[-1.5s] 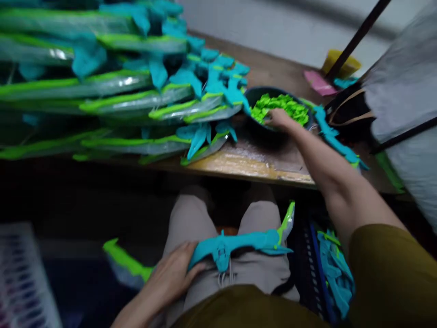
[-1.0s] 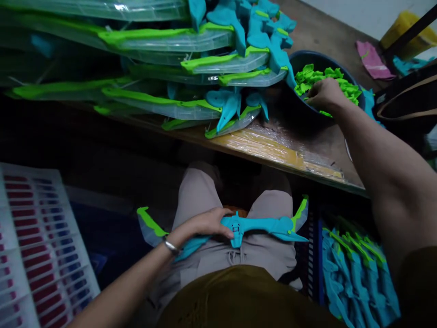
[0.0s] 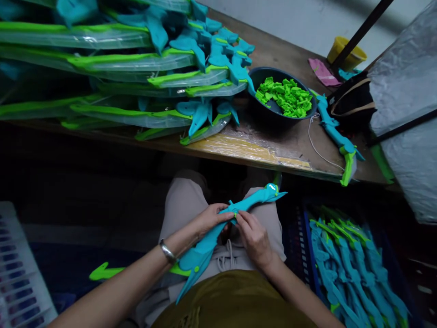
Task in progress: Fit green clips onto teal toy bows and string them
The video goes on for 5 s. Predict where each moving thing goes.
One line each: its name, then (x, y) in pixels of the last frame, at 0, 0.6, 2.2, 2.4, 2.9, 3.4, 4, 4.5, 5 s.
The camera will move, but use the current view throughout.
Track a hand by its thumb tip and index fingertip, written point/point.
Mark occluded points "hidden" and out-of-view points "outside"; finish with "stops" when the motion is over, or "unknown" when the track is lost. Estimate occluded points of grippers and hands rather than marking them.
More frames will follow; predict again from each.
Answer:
teal toy bow with green tips: (229, 215) (230, 213) (235, 219) (235, 220) (236, 220) (234, 218) stops
small green clip: (236, 214) (238, 213) (238, 225) (238, 226) (238, 226) stops
left hand: (238, 215)/(234, 215) (235, 215)/(232, 216) (236, 223)/(232, 221) (236, 225)/(232, 221) (237, 225)/(231, 221) (237, 223)/(230, 221) stops
right hand: (238, 224)/(232, 216) (244, 218)/(239, 218) (232, 233)/(237, 222) (232, 234)/(236, 223) (234, 232)/(238, 223) (232, 230)/(237, 226) (232, 225)/(235, 229) (237, 233)/(239, 228) (236, 231)/(236, 231)

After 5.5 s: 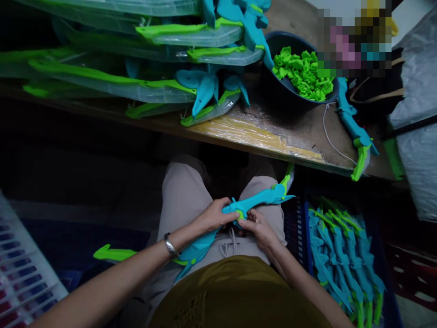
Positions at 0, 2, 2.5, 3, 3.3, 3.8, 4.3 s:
teal toy bow with green tips: (237, 210) hidden hidden (186, 179) (211, 201) (227, 237) (245, 275)
small green clip: hidden hidden hidden (295, 78) (249, 203) (242, 236) hidden
right hand: (238, 221)/(238, 214) (287, 87)/(295, 85) (272, 88)/(275, 85) (295, 72)/(290, 72) (263, 204)/(256, 208) (254, 231)/(244, 235) (259, 252)/(237, 246)

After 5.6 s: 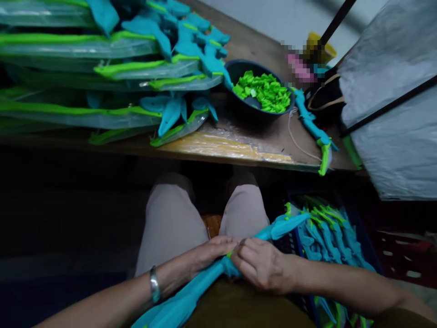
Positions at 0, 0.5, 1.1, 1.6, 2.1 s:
teal toy bow with green tips: (229, 263) (217, 235) (214, 231) (214, 231) (208, 234)
small green clip: (229, 253) (217, 241) (214, 234) (214, 234) hidden
thin white string: (295, 144) (294, 134) (224, 177) (259, 216) (263, 227)
left hand: (237, 246)/(234, 249) (223, 231)/(223, 225) (233, 174)/(234, 183) (268, 243)/(265, 263) (245, 236)/(245, 225)
right hand: (239, 271)/(229, 259) (301, 142)/(299, 142) (239, 225)/(240, 226) (260, 185)/(257, 178) (283, 191)/(279, 191)

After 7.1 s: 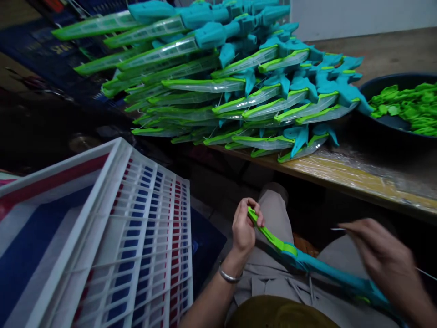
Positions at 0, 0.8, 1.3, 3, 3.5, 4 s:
teal toy bow with green tips: (361, 289) (333, 283) (327, 282) (251, 243) (251, 246) (255, 248)
small green clip: (365, 300) (336, 276) (330, 276) hidden hidden hidden
thin white string: (420, 271) (246, 241) hidden hidden (257, 225) (257, 224)
left hand: (246, 200)/(255, 206) (241, 223)/(246, 226) (238, 222)/(247, 224) (250, 221)/(253, 222) (251, 221)/(255, 223) (256, 221)/(258, 225)
right hand: (335, 237)/(323, 233) (255, 236)/(249, 244) (248, 238)/(243, 245) unknown

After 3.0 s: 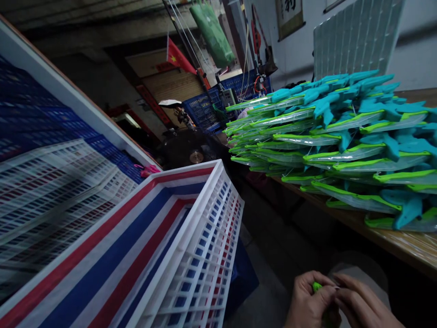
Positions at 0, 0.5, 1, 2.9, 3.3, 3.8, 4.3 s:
teal toy bow with green tips: (329, 319) (331, 323) outside outside outside (337, 324) outside
thin white string: hidden (339, 297) (343, 296) hidden (346, 305) (353, 308) outside
left hand: (333, 288)/(328, 288) (336, 289)/(330, 291) (339, 291)/(336, 297) (347, 295)/(339, 303) (349, 301)/(341, 307) (342, 294)/(336, 299) (347, 284)/(339, 297)

